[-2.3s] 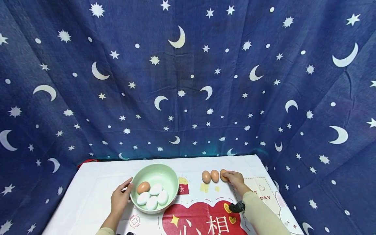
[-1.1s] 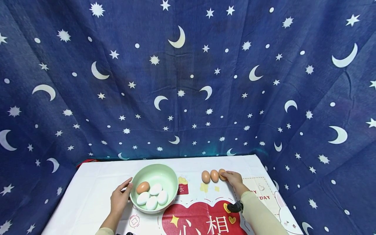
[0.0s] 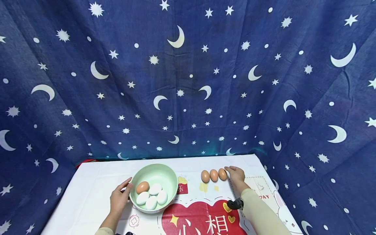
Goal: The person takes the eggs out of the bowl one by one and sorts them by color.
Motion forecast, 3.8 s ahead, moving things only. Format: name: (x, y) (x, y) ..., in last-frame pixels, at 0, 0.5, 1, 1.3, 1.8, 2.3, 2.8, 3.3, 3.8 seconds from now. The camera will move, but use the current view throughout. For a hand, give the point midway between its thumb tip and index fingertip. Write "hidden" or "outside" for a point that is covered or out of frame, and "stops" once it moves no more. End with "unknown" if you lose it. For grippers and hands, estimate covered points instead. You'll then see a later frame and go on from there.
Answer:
right hand: (230, 169) (212, 155) (181, 155) (169, 159) (156, 166) (146, 177) (145, 181) (144, 184) (143, 185)

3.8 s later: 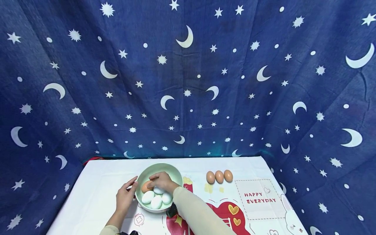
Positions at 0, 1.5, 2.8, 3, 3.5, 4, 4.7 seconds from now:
brown egg: (147, 187) (147, 186) (154, 175) (155, 175) (158, 175) (163, 177) (175, 180)
right hand: (148, 184) (147, 186) (155, 176) (156, 176) (158, 175) (163, 178) (174, 180)

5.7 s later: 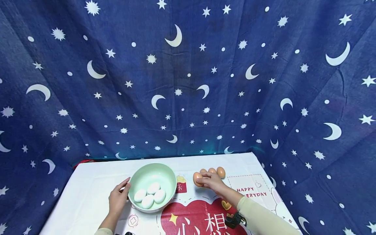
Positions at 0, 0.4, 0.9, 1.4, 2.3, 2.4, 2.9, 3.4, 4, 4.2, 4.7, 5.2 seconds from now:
brown egg: (198, 179) (214, 173) (231, 165) (230, 167) (229, 172) stops
right hand: (199, 179) (216, 171) (232, 164) (233, 166) (233, 171) (233, 171) (232, 172) (232, 172) (233, 171) (233, 171) (238, 162) (218, 158)

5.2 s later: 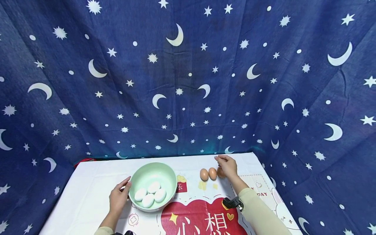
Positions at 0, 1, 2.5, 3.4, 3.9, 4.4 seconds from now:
white egg: (160, 195) (160, 195) (159, 194) (158, 194) (157, 190) (157, 188)
right hand: (218, 157) (169, 180) (158, 198) (159, 200) (156, 193) (158, 189)

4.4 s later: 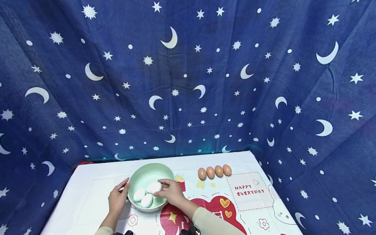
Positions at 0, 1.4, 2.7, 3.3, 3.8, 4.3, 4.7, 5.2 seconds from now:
white egg: (155, 188) (196, 184) (205, 186) stops
right hand: (157, 189) (197, 183) (206, 186) (206, 187) (207, 186) (207, 186) (209, 177) (175, 167)

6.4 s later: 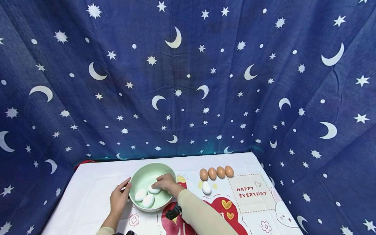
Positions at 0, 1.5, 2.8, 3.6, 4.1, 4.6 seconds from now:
white egg: (154, 188) (155, 183) (181, 186) (210, 185) (217, 188) (217, 188)
right hand: (154, 185) (154, 183) (181, 185) (213, 184) (219, 187) (219, 188)

